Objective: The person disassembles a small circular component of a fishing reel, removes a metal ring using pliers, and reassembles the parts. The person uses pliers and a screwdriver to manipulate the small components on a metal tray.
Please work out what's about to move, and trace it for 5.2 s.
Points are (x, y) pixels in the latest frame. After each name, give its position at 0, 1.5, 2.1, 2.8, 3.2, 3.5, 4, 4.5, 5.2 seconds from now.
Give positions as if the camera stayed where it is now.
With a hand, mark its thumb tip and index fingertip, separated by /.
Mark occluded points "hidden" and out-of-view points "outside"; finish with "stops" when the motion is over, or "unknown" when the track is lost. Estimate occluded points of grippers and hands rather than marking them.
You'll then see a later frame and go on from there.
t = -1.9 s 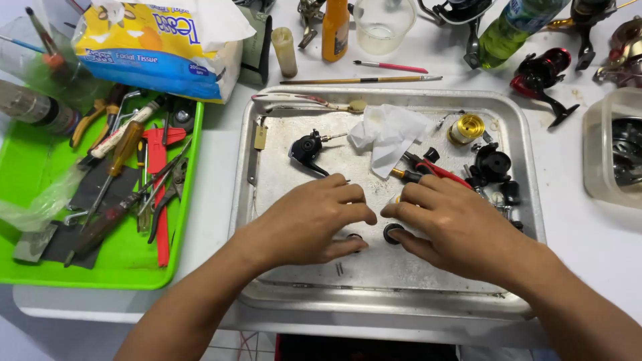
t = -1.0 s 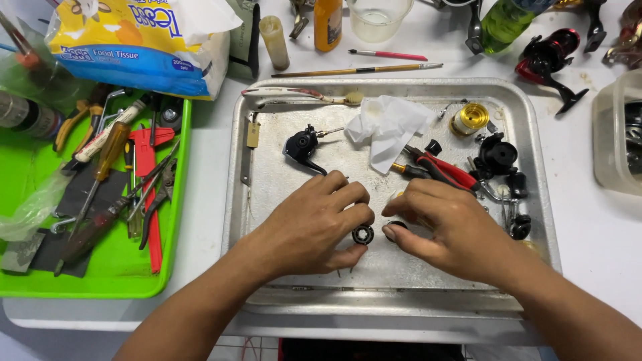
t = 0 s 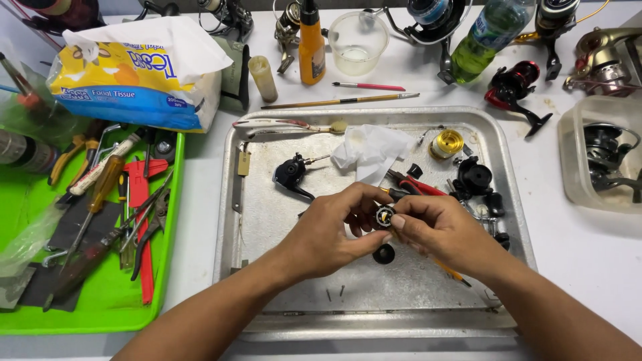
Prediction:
black round roller bearing: (385, 216) (387, 216) (389, 218) (391, 228) (393, 231) (392, 231) (393, 235) (394, 235) (392, 230)
left hand: (387, 238)/(389, 198) (389, 232)/(393, 197) (392, 238)/(394, 203) (391, 248)/(395, 213) (390, 247)/(401, 216) (390, 246)/(403, 217) (389, 250)/(404, 221) (389, 251)/(402, 224) (388, 247)/(404, 219)
right hand: (394, 223)/(387, 231) (402, 213)/(396, 203) (400, 237)/(406, 209) (406, 239)/(394, 213) (402, 242)/(394, 215) (405, 240)/(393, 218) (405, 242)/(391, 224) (396, 251)/(392, 222) (400, 249)/(405, 232)

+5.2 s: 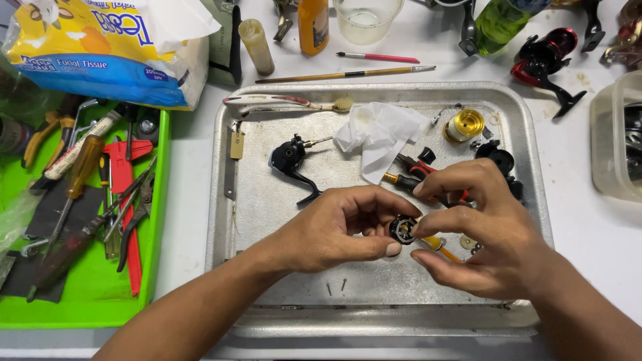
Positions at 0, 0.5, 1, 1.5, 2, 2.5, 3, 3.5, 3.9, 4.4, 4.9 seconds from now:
black round roller bearing: (404, 230) (404, 232) (403, 232) (405, 236) (406, 241) (405, 244) (404, 249) (405, 249) stops
thin metal ring: hidden hidden hidden (407, 236) (406, 241) (406, 245) (404, 250) (406, 251) (405, 249) (408, 248) (412, 248)
left hand: (400, 249)/(417, 217) (399, 250)/(418, 218) (400, 251)/(420, 218) (398, 253)/(420, 218) (397, 254)/(423, 225) (400, 256)/(424, 233) (399, 259)/(423, 238) (399, 261)/(424, 239) (400, 261)/(425, 239) (400, 260)/(420, 236) (400, 259)/(421, 235)
right hand: (412, 251)/(419, 233) (410, 247)/(414, 236) (410, 245)/(414, 234) (419, 245)/(418, 240) (419, 247)/(421, 252) (412, 258)/(405, 230) (413, 256)/(398, 238) (415, 264)/(404, 239) (411, 262)/(403, 240) (406, 258)/(409, 239) (411, 263)/(415, 246)

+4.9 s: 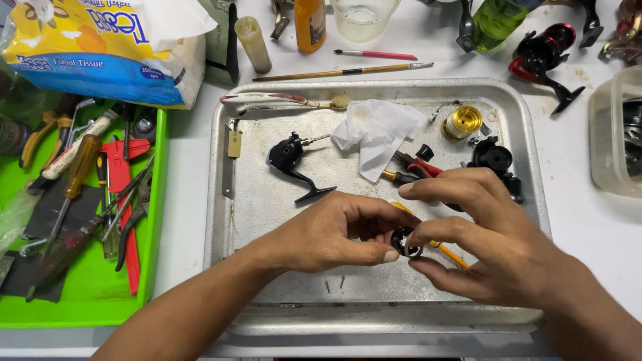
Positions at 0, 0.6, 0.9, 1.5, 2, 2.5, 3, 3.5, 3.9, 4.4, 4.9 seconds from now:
black round roller bearing: (406, 242) (405, 238) (404, 240) (405, 227) (405, 226) (406, 224) (407, 224) (407, 226) (409, 228) (408, 230) (409, 236)
thin metal ring: (410, 244) (415, 205) hidden hidden hidden hidden hidden hidden hidden (387, 239) (387, 239)
left hand: (399, 256)/(419, 231) (394, 255)/(424, 223) (393, 256)/(423, 224) (395, 243)/(420, 208) (394, 245)/(418, 206) (395, 243)/(408, 210) (399, 246)/(410, 207) (401, 250)/(412, 208) (399, 247)/(411, 210) (400, 248)/(411, 214) (400, 251)/(411, 218)
right hand: (410, 259)/(413, 241) (420, 223)/(411, 200) (415, 237)/(401, 217) (444, 230)/(459, 197) (406, 237)/(418, 204) (409, 235)/(419, 205) (409, 235)/(420, 208) (411, 238)/(420, 208) (415, 241)/(422, 206) (418, 252)/(428, 201) (414, 256)/(423, 205)

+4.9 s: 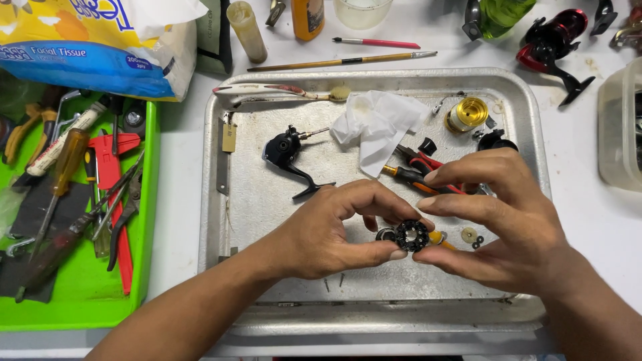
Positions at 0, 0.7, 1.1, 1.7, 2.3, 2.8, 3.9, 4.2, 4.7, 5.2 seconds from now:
black round roller bearing: (411, 236) (410, 234) (372, 160) (342, 133) (343, 135) (346, 138) (356, 146) (356, 145) (357, 147) (363, 150)
black round bearing cap: (386, 238) (386, 238) (386, 238) (386, 238) (386, 238) (388, 242) (378, 253) stops
thin metal ring: (387, 236) (387, 236) (387, 236) (387, 236) (387, 236) (391, 242) (399, 253) stops
yellow and white screwdriver: (435, 237) (435, 237) (435, 237) (418, 231) (446, 221) hidden (446, 222) stops
red and black needle-nose pliers: (428, 166) (428, 166) (428, 166) (428, 166) (428, 166) (428, 166) (428, 166) (434, 174) (462, 151) (482, 196)
left hand: (402, 252)/(413, 217) (402, 253)/(412, 217) (373, 184)/(368, 148) (349, 155)/(336, 121) (350, 157)/(337, 124) (353, 159)/(340, 126) (361, 167)/(349, 136) (362, 166)/(350, 134) (364, 168)/(351, 138) (366, 172)/(356, 140)
right hand: (417, 257)/(426, 204) (419, 260)/(430, 199) (421, 213)/(432, 170) (395, 239)/(407, 203) (424, 213)/(441, 189) (394, 265)/(389, 233) (474, 161)/(490, 158) (425, 205)/(450, 175) (466, 173)/(478, 163) (483, 213)/(485, 195)

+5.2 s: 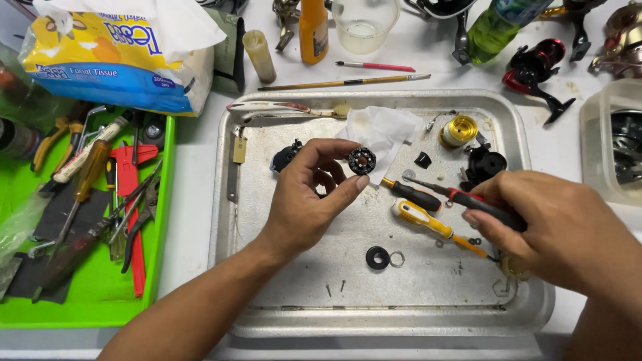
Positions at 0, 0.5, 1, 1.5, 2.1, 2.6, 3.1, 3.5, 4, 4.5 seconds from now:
red and black needle-nose pliers: (466, 200) (462, 225) (458, 206) (445, 221) (440, 251) (436, 252) (439, 252) (442, 244) (429, 243) (431, 242)
right hand: (474, 221)/(476, 205) (480, 231)/(479, 218) (472, 225)/(424, 201) (457, 236)/(482, 237) (438, 252)/(471, 258) (440, 254)/(467, 263) (440, 254)/(472, 268) (453, 243)/(478, 255) (435, 250)/(453, 241) (438, 250)/(460, 246)

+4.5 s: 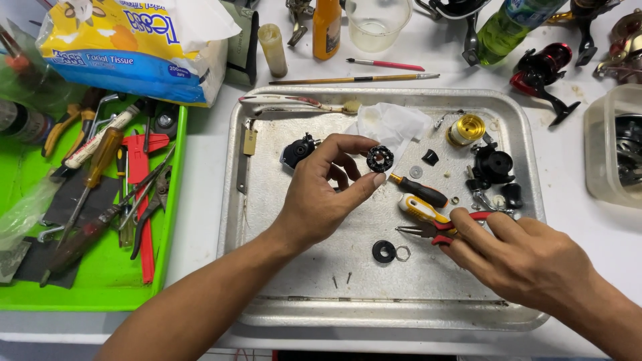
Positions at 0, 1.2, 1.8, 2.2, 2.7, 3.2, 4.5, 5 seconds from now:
black round roller bearing: (379, 158) (393, 178) (393, 178) (394, 179) (395, 182) (394, 182) (395, 181) (402, 191)
red and black needle-nose pliers: (443, 233) (442, 226) (442, 231) (442, 232) (441, 232) (441, 227) (466, 221) (468, 202)
left hand: (381, 177)/(374, 149) (391, 196)/(390, 167) (391, 197)/(389, 168) (393, 197)/(392, 170) (393, 200)/(392, 173) (393, 200)/(392, 173) (394, 200)/(393, 171) (397, 212)/(400, 182)
right hand: (444, 245)/(465, 241) (448, 235)/(468, 239) (444, 240)/(460, 235) (445, 244)/(459, 237) (440, 245)/(463, 240) (440, 241)/(461, 235) (460, 235)/(499, 232) (464, 209)/(503, 224)

